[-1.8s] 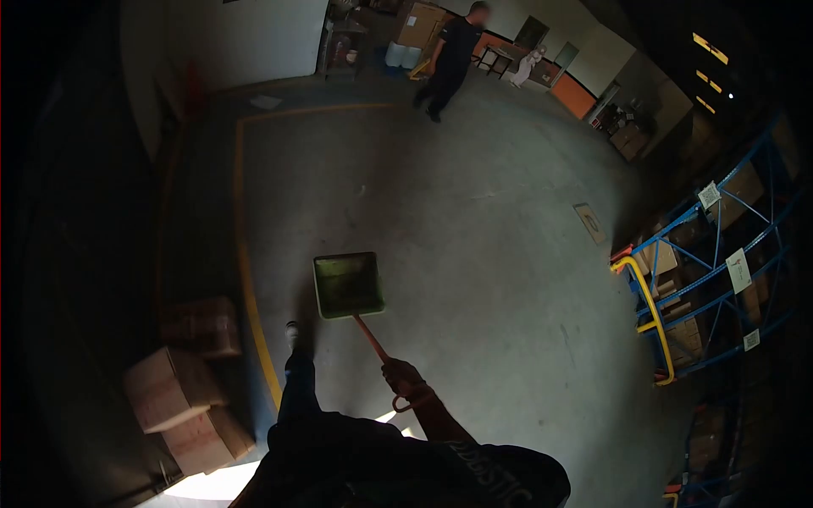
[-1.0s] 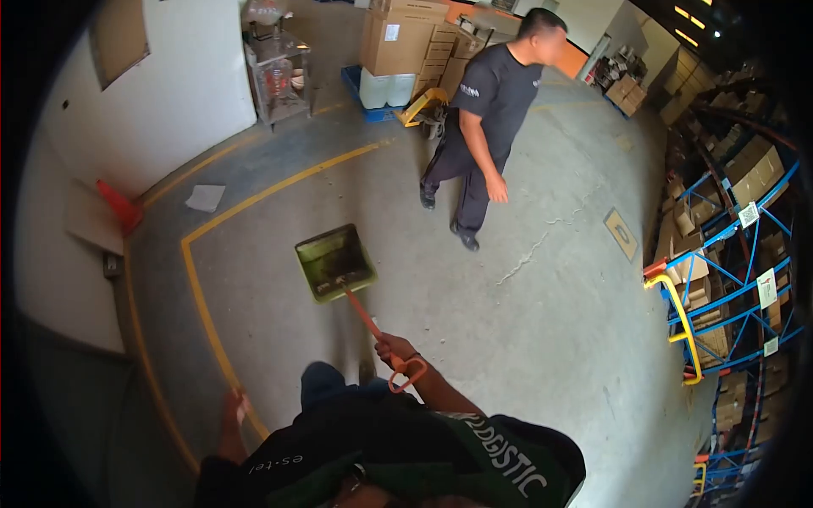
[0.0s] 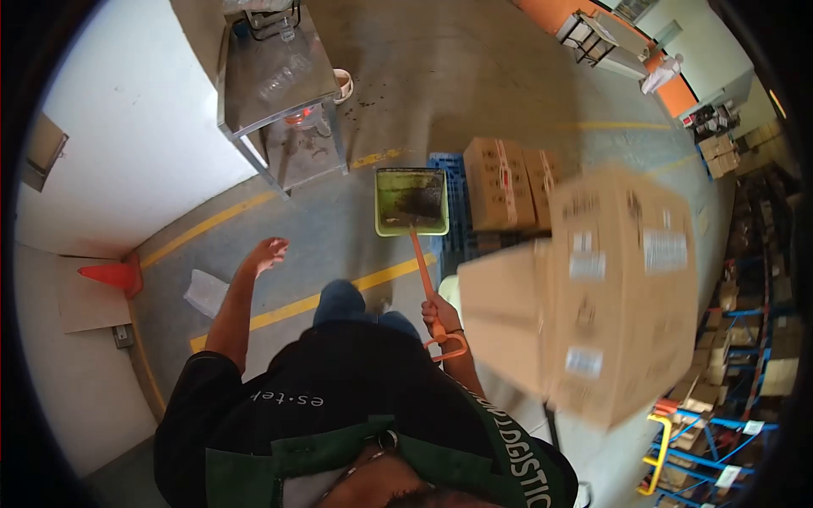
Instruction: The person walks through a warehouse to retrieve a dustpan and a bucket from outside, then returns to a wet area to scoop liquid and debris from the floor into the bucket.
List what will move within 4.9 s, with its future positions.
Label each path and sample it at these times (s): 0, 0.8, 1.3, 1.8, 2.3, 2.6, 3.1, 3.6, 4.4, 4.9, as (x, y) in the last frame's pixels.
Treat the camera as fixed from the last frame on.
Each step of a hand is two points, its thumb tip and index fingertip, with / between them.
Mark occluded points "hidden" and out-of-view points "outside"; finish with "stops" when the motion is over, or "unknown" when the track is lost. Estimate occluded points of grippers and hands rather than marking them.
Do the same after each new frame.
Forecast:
green dustpan with long orange handle: (412, 204) (418, 50) (412, 39) (402, 33) (436, 1) outside (690, 140) (740, 332) (718, 440) (701, 474)
stained white plastic bucket: (340, 86) (340, 86) (340, 86) (352, 74) (438, 75) (535, 109) (687, 196) (706, 257) (711, 341) (708, 409)
left hand: (286, 240)/(285, 240) (363, 81)/(362, 87) (334, 85)/(337, 93) (344, 66)/(347, 66) (435, 63)/(436, 64) (541, 102)/(542, 101) (699, 184)/(698, 192) (725, 256)/(724, 255) (728, 348)/(724, 348) (719, 410)/(719, 410)
right hand: (431, 291)/(429, 294) (438, 73)/(435, 74) (435, 51)/(432, 52) (448, 41)/(446, 44) (514, 10)/(506, 13) outside (668, 79)/(665, 82) (738, 281)/(734, 285) (717, 433)/(716, 433) (701, 468)/(700, 467)

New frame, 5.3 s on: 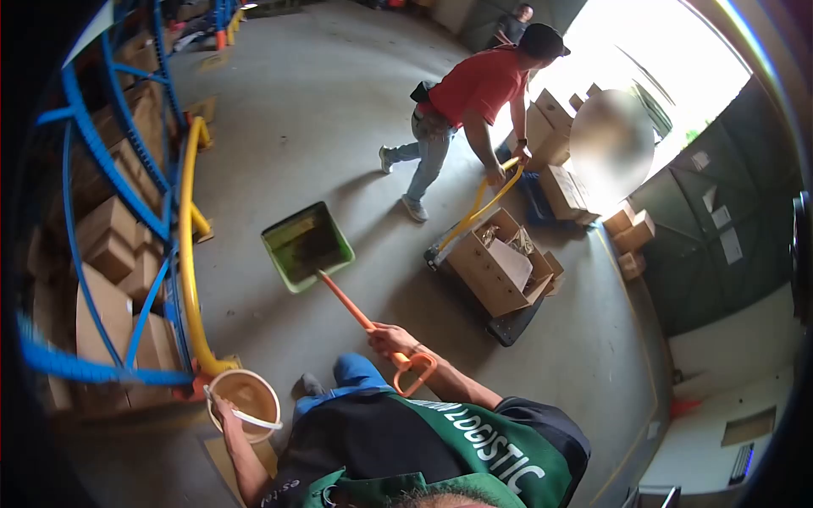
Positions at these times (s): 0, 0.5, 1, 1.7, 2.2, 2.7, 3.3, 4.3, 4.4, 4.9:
green dustpan with long orange handle: (307, 249) (254, 84) (263, 21) outside outside outside outside outside outside outside
stained white plastic bucket: (244, 405) (209, 155) (236, 70) (289, 1) outside outside outside outside outside outside
left hand: (210, 390)/(219, 400) (190, 150)/(195, 150) (231, 64)/(233, 64) outside outside outside outside outside outside outside
right hand: (370, 330)/(366, 329) (297, 96)/(294, 102) (303, 12)/(303, 16) outside outside outside outside outside outside outside

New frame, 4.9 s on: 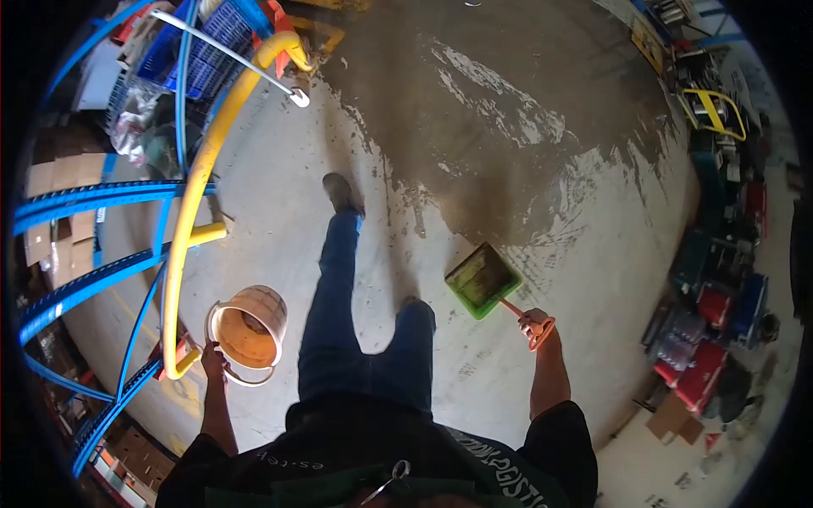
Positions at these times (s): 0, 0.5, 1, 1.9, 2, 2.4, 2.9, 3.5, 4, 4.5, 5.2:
green dustpan with long orange handle: (484, 282) (420, 125) outside hidden hidden hidden hidden hidden hidden (720, 82) (706, 113)
stained white plastic bucket: (249, 330) (212, 192) (208, 106) (233, 73) (245, 41) outside outside outside (602, 12) (646, 26) (658, 48)
left hand: (207, 340)/(218, 345) (175, 205)/(183, 214) (170, 119)/(179, 126) (211, 67)/(218, 74) (220, 31)/(228, 39) outside outside outside outside (637, 2)/(641, 6) (663, 32)/(660, 34)
right hand: (522, 315)/(526, 317) (474, 140)/(474, 139) outside unknown

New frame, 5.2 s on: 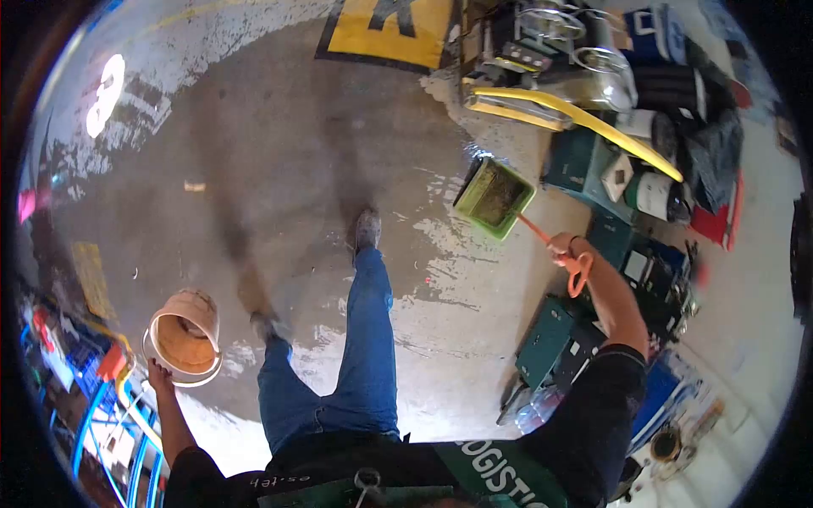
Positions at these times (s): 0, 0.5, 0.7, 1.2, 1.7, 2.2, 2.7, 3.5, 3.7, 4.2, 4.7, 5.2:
green dustpan with long orange handle: (494, 199) (431, 152) (350, 141) (125, 258) (73, 379) (81, 437) hidden (57, 240) (146, 52) outside (302, 16) (107, 220)
stained white plastic bucket: (184, 334) (219, 307) (202, 306) (148, 365) (156, 410) (131, 394) (103, 360) (122, 291) (130, 266) (203, 199) (185, 213) (125, 318)
left hand: (150, 356)/(154, 355) (179, 347)/(184, 345) (173, 340)/(178, 340) (153, 387)/(156, 386) (154, 417)/(156, 416) (127, 408)/(127, 407) (92, 373)/(93, 373) (105, 304)/(105, 303) (110, 288)/(111, 291) (156, 229)/(159, 228) (151, 249)/(157, 248) (125, 340)/(128, 337)
right hand: (547, 248)/(551, 255) (514, 171)/(518, 173) (437, 144)/(440, 144) (123, 229)/(124, 230) (81, 349)/(82, 346) unknown

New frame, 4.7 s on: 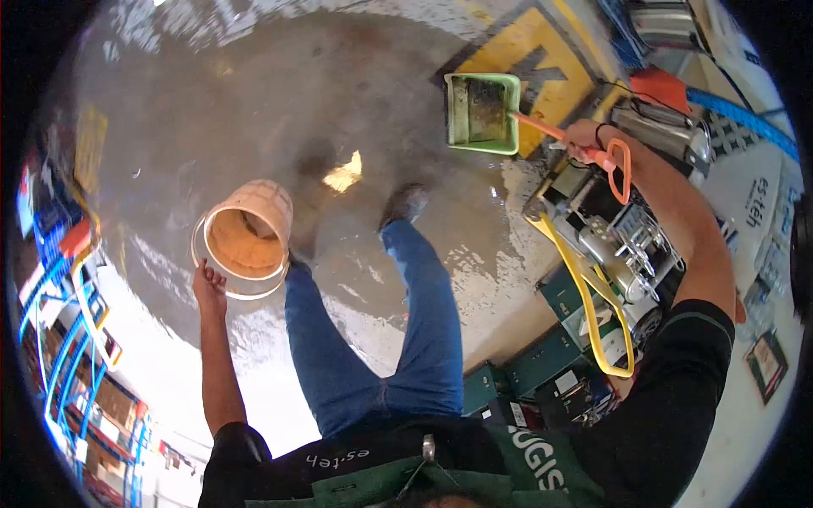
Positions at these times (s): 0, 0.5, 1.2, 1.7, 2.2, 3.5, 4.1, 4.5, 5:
green dustpan with long orange handle: (484, 114) (140, 182) hidden hidden (39, 334) (496, 296) (297, 246) (176, 253) (120, 322)
stained white plastic bucket: (249, 232) (137, 288) (111, 314) (83, 299) (97, 260) (298, 298) (178, 337) (167, 370) (194, 375)
left hand: (201, 261)/(207, 259) (133, 309)/(135, 306) (104, 320)/(104, 320) (74, 309)/(74, 307) (86, 272)/(85, 271) (253, 315)/(255, 310) (173, 360)/(173, 355) (169, 387)/(168, 382) (190, 386)/(191, 385)
right hand: (563, 142)/(571, 148) (157, 164)/(160, 164) unknown

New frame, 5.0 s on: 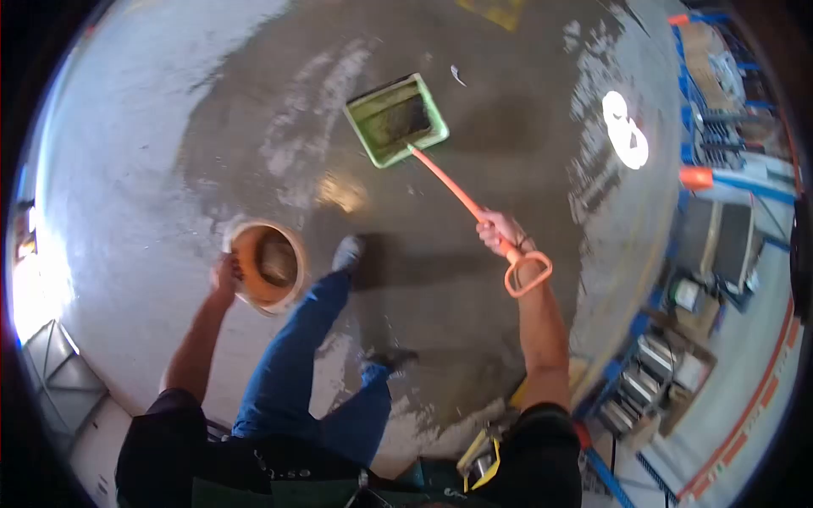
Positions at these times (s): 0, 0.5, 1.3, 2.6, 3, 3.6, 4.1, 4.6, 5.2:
green dustpan with long orange handle: (398, 122) outside (297, 106) (191, 11) (170, 4) (206, 8) outside outside outside
stained white plastic bucket: (268, 265) (281, 217) (367, 133) (155, 244) (181, 197) (307, 77) (402, 69) (457, 39) (516, 5)
left hand: (232, 254)/(235, 254) (256, 188)/(257, 192) (343, 75)/(350, 79) (147, 241)/(152, 241) (165, 212)/(170, 216) (295, 98)/(302, 101) (413, 75)/(419, 78) (481, 42)/(485, 45) (544, 6)/(546, 9)
right hand: (481, 214)/(481, 215) (604, 205)/(567, 167) (538, 497)/(580, 473) (256, 20)/outside outside outside outside outside outside

